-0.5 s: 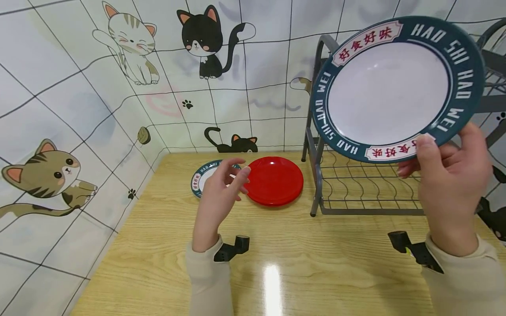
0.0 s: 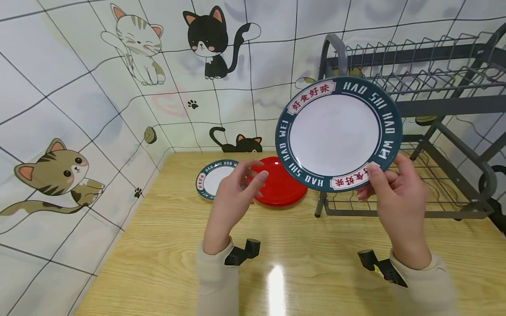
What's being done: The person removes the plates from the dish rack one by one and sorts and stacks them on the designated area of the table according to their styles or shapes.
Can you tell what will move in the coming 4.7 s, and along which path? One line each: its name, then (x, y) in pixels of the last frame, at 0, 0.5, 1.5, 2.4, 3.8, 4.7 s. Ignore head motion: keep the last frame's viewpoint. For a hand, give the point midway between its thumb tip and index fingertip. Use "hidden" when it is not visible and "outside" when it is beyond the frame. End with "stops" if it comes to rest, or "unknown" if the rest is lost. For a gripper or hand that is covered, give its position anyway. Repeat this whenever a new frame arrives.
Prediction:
white plate with teal lettered rim: (337, 134) (304, 154) (264, 168) (247, 170) (222, 176) (221, 179)
left hand: (268, 169) (267, 174) (235, 174) (222, 175) (202, 188) (203, 189)
right hand: (379, 159) (344, 169) (299, 179) (279, 179) (246, 187) (245, 188)

